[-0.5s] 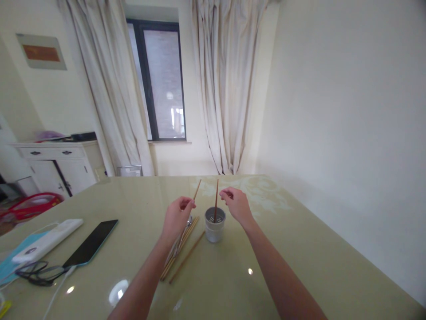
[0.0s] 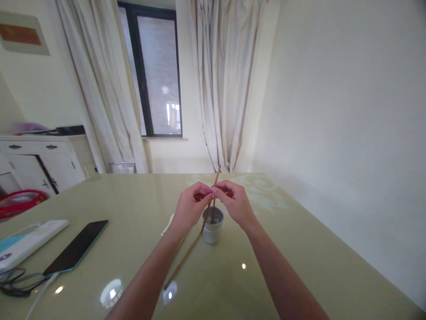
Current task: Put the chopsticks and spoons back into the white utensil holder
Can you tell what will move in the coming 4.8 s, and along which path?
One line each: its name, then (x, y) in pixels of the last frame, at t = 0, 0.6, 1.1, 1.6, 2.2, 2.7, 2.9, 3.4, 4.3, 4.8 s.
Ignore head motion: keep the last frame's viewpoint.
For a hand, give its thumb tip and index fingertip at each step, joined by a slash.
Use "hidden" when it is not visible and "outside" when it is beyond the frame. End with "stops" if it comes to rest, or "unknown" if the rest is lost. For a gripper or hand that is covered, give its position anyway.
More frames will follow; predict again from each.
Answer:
wooden chopstick: (210, 202) (221, 197) (218, 202) (218, 202) hidden hidden hidden hidden hidden hidden
wooden chopstick: (182, 261) (181, 263) (185, 230) (199, 189) (212, 198) (216, 202) hidden hidden hidden hidden
wooden chopstick: hidden hidden hidden hidden hidden (195, 272) (196, 262) (228, 189) (221, 202) (221, 202)
wooden chopstick: hidden hidden hidden hidden hidden hidden (172, 253) (175, 252) (181, 250) (187, 204)
left hand: (218, 193)/(213, 195) (199, 241)/(197, 240) (193, 213)/(198, 212) (200, 182)/(198, 177) (213, 198)/(214, 196) (207, 198)/(209, 193) (184, 189)/(186, 188) (183, 220)/(184, 219) (191, 229)/(189, 232) (199, 188)/(198, 187)
right hand: (213, 188)/(211, 190) (221, 193)/(220, 198) (221, 194)/(223, 201) (181, 260)/(177, 255) (185, 246)/(182, 244) (194, 250)/(188, 238) (193, 246)/(190, 230) (228, 187)/(230, 182) (224, 195)/(226, 200) (180, 260)/(176, 252)

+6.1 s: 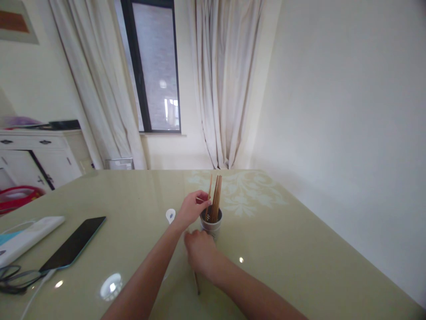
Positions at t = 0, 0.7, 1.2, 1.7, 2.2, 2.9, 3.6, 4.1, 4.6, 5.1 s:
white utensil holder: (212, 224) (212, 224) (212, 224) (212, 224) (212, 224) (212, 224) (208, 212) stops
wooden chopstick: (193, 265) (223, 189) (216, 193) (216, 195) (216, 195) (216, 195) hidden hidden hidden hidden
small round metal spoon: hidden (169, 241) (168, 240) (187, 210) (199, 195) (206, 200) hidden hidden hidden hidden
bunch of wooden chopsticks: hidden hidden hidden (209, 200) (209, 200) (209, 200) (203, 204) (200, 206) (202, 209) (203, 203)
left hand: (212, 201)/(209, 200) (177, 205)/(177, 206) (178, 213)/(179, 213) (188, 183)/(187, 183) (186, 172)/(184, 170) (205, 195)/(207, 194) (206, 205)/(204, 202) (187, 212)/(197, 202) (196, 214)/(206, 200) (198, 213)/(203, 208)
right hand: (192, 249)/(188, 243) (224, 187)/(223, 185) (216, 195)/(215, 198) (214, 208)/(219, 208) (216, 211)/(220, 210) (205, 207)/(206, 211) (177, 259)/(173, 250) (202, 208)/(213, 193) (201, 221)/(208, 202) (199, 218)/(208, 200)

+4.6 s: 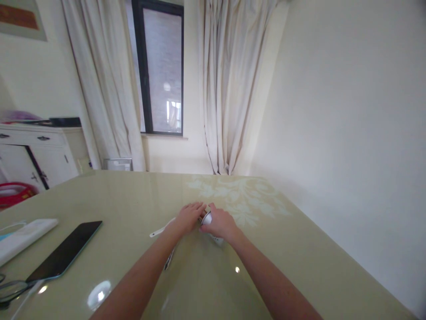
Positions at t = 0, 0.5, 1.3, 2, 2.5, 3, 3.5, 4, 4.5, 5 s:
white utensil holder: (212, 226) (212, 225) (208, 233) (208, 234) (209, 235) (207, 234) (207, 234) (209, 242) stops
long oval metal spoon: (171, 254) (171, 254) (171, 254) (171, 254) (171, 254) (171, 254) (171, 254) (171, 254) (176, 242) (173, 227)
white ceramic soup spoon: (162, 229) (162, 229) (162, 229) (162, 229) (162, 229) (162, 229) (167, 234) (201, 218) (213, 211) (215, 229)
bunch of wooden chopsticks: (202, 216) (204, 211) (207, 200) (202, 209) (218, 209) stops
left hand: (195, 222)/(206, 207) (198, 220)/(204, 215) (210, 214)/(219, 214) (184, 202)/(178, 179) (224, 201)/(221, 196) (176, 214)/(174, 208) (172, 220)/(174, 219) (204, 196)/(201, 194) (181, 216)/(182, 215) (190, 207)/(186, 209)
right hand: (201, 230)/(209, 210) (200, 226)/(209, 207) (200, 226)/(212, 211) (199, 231)/(212, 210) (198, 232)/(209, 215) (198, 233)/(217, 208) (200, 231)/(218, 209) (207, 207)/(207, 192) (212, 202)/(211, 203) (208, 207)/(208, 210)

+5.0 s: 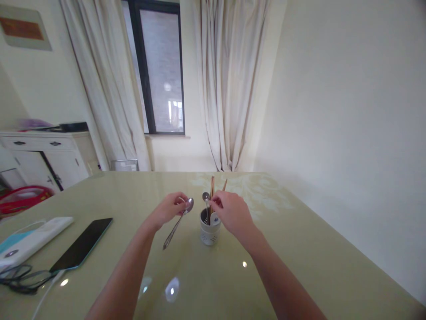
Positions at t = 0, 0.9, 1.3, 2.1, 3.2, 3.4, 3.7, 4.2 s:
long oval metal spoon: (178, 222) (207, 215) (211, 215) stops
left hand: (194, 203)/(190, 205) (211, 197)/(210, 195) (213, 198)/(212, 196) (217, 204)/(211, 199) (213, 206)/(211, 203) (212, 207)/(210, 202) (211, 213)/(211, 201) (212, 218)/(210, 198)
right hand: (211, 203)/(211, 205) (210, 205)/(210, 207) (219, 194)/(220, 195) (215, 193)/(213, 197) (215, 202)/(215, 205) (212, 202)/(211, 203) (214, 208)/(213, 206) (217, 209)/(219, 204)

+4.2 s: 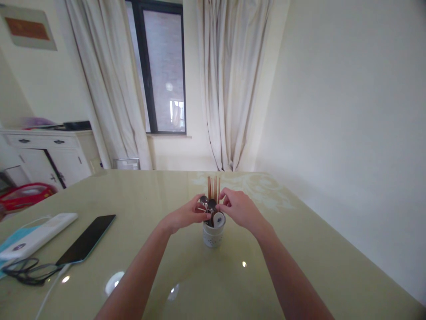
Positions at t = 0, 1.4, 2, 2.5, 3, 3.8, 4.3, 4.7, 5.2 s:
white utensil holder: (213, 232) (260, 214) (259, 214) (259, 214) (259, 214) (211, 217) (197, 224) (197, 229) (196, 231)
small round metal spoon: (206, 207) (194, 207) stops
long oval metal spoon: (212, 210) (198, 210) stops
bunch of wooden chopsticks: (214, 193) (214, 193) (214, 193) (214, 193) (214, 193) (214, 193) (214, 193) (214, 193) (201, 196)
left hand: (214, 215)/(212, 196) (206, 242)/(206, 240) (202, 239)/(198, 248) (202, 244)/(198, 253) (203, 243)/(198, 253) (203, 239)/(195, 209) (199, 238)/(197, 217) (183, 223)/(187, 198) (204, 188)/(205, 188)
right hand: (219, 207)/(220, 202) (254, 214)/(260, 207) (223, 234)/(221, 227) (222, 245)/(218, 238) (255, 209)/(277, 200) (205, 223)/(214, 213) (191, 239)/(198, 215) (194, 246)/(193, 221) (194, 248)/(193, 222)

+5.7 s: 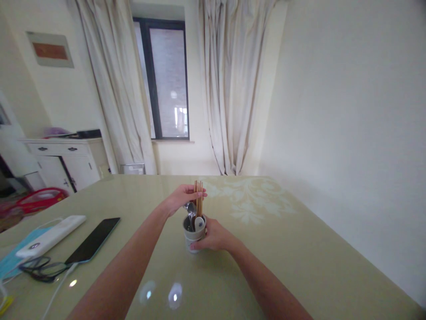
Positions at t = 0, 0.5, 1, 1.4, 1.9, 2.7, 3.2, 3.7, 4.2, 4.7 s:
small round metal spoon: (188, 213) (188, 213) (188, 213) (188, 213) (188, 213) (188, 213) (189, 206) (151, 219) (164, 234) (166, 235)
bunch of wooden chopsticks: (199, 200) (198, 195) (162, 182) (162, 207) (169, 233) (176, 245) (178, 240) stops
left hand: (206, 193)/(205, 192) (205, 178)/(204, 180) (158, 157)/(156, 159) (166, 189)/(163, 187) (176, 205)/(172, 206) (192, 213)/(189, 212) (195, 197)/(194, 197) (163, 193)/(160, 193) (175, 210)/(174, 211) (185, 198)/(185, 199)
right hand: (191, 250)/(191, 226) (191, 250)/(190, 225) (190, 250)/(190, 225) (191, 249)/(191, 224) (192, 249)/(192, 224) (192, 249)/(192, 222) (192, 248)/(192, 222) (193, 250)/(192, 221) (195, 204)/(195, 194) (189, 217)/(184, 209)

